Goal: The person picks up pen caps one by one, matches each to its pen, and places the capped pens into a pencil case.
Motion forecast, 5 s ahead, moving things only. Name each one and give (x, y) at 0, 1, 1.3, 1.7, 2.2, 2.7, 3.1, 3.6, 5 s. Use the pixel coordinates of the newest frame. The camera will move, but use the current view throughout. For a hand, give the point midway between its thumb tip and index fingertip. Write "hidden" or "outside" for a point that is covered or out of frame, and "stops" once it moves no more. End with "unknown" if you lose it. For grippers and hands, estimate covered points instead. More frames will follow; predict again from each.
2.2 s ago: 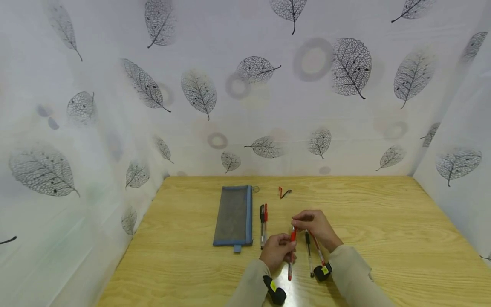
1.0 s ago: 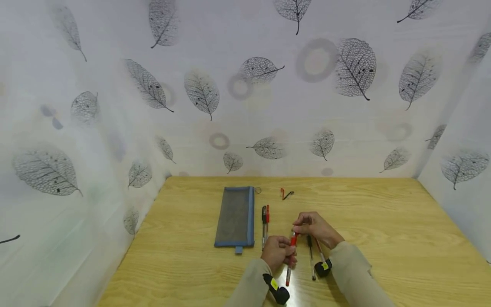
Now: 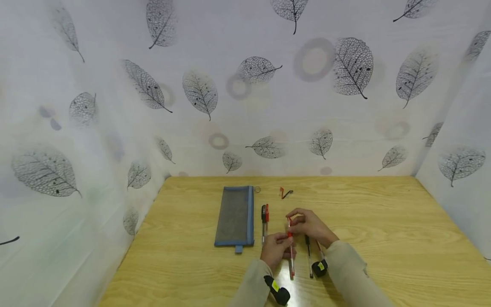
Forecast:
red gel pen: (291, 250) (273, 231) (270, 230) stops
red pen cap: (289, 223) (274, 211) (272, 212) stops
black gel pen: (309, 255) (309, 255) (309, 255) (309, 255) (309, 255) (309, 255) (309, 255) (309, 255) (314, 268)
left hand: (293, 239) (274, 228) (273, 227) (272, 223) (286, 229) (300, 239) (307, 242) (311, 243) (307, 245)
right hand: (287, 223) (272, 209) (270, 210) (270, 209) (283, 202) (297, 201) (310, 202) (320, 205) (311, 201)

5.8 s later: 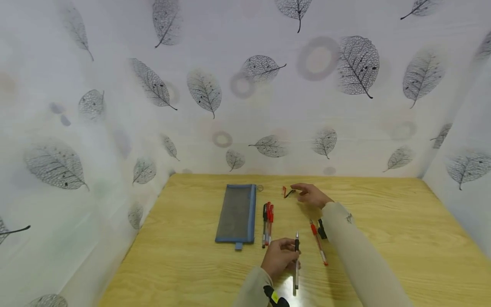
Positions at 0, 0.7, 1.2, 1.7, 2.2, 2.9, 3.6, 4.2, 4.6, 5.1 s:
black gel pen: (297, 262) (297, 262) (293, 258) (289, 253) (288, 253) (290, 254) (291, 254) (291, 256) (289, 256) (288, 259)
black pen cap: (291, 193) (300, 199) (304, 197) (306, 202) (299, 214) (294, 221) (293, 228) (292, 232) stops
left hand: (300, 250) (300, 250) (296, 244) (293, 239) (293, 239) (294, 241) (296, 247) (297, 249) (296, 248) (294, 252)
right hand: (295, 192) (300, 198) (303, 200) (307, 203) (304, 209) (298, 216) (294, 222) (292, 227) (294, 226) (291, 231)

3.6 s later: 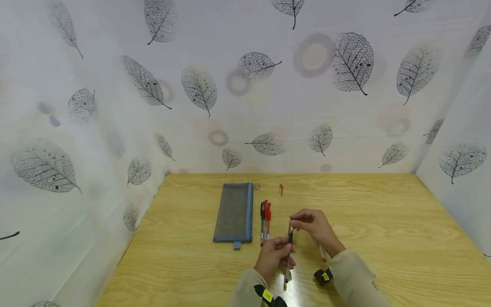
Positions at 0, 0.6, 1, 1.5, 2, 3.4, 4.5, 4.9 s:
black gel pen: (289, 252) (289, 254) (287, 254) (286, 257) (284, 256) (274, 230) stops
black pen cap: (291, 226) (290, 230) (291, 232) (289, 233) (286, 231) (275, 211) stops
left hand: (294, 245) (295, 247) (294, 246) (292, 250) (290, 245) (275, 233) (288, 237) (300, 239)
right hand: (291, 220) (290, 225) (292, 224) (289, 229) (284, 224) (273, 212) (280, 205) (300, 197)

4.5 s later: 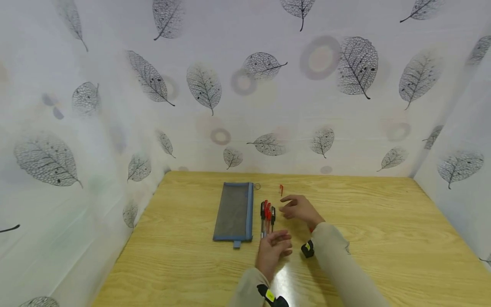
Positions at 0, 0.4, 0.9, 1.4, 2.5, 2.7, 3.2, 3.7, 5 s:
red gel pen: (328, 247) (328, 247) (328, 247) (327, 242) (318, 247) (314, 247) (306, 251) (289, 256) (267, 270)
left hand: (290, 237) (301, 240) (313, 235) (315, 234) (311, 236) (310, 236) (303, 239) (285, 246) (266, 262)
right hand: (281, 205) (301, 198) (322, 196) (329, 197) (329, 199) (326, 197) (309, 194) (288, 190) (286, 190)

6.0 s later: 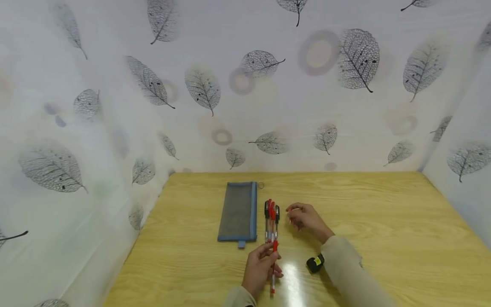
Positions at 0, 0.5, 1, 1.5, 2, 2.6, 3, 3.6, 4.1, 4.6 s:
red gel pen: (274, 265) (278, 266) (281, 267) (282, 270) (286, 274) (288, 269) (286, 266) (286, 255) (287, 240) (285, 228)
red pen cap: (290, 212) (288, 225) (287, 232) (288, 238) (291, 244) (293, 240) (292, 238) (291, 228) (288, 217) (285, 211)
left hand: (278, 248) (283, 250) (286, 252) (288, 259) (293, 264) (293, 259) (292, 257) (289, 253) (288, 244) (287, 240)
right hand: (287, 212) (284, 222) (284, 229) (286, 237) (289, 243) (289, 241) (287, 247) (287, 237) (286, 222) (283, 217)

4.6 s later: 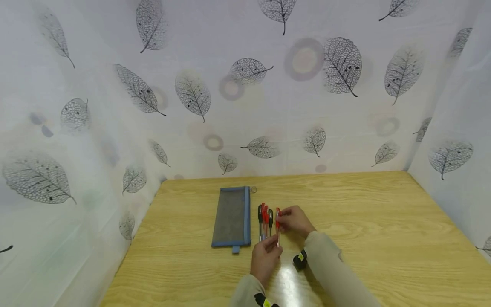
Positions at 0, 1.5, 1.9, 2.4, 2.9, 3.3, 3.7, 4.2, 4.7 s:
left hand: (280, 242) (248, 217) (244, 218) (243, 217) (241, 215) (238, 213) (237, 212) (239, 213) (238, 217)

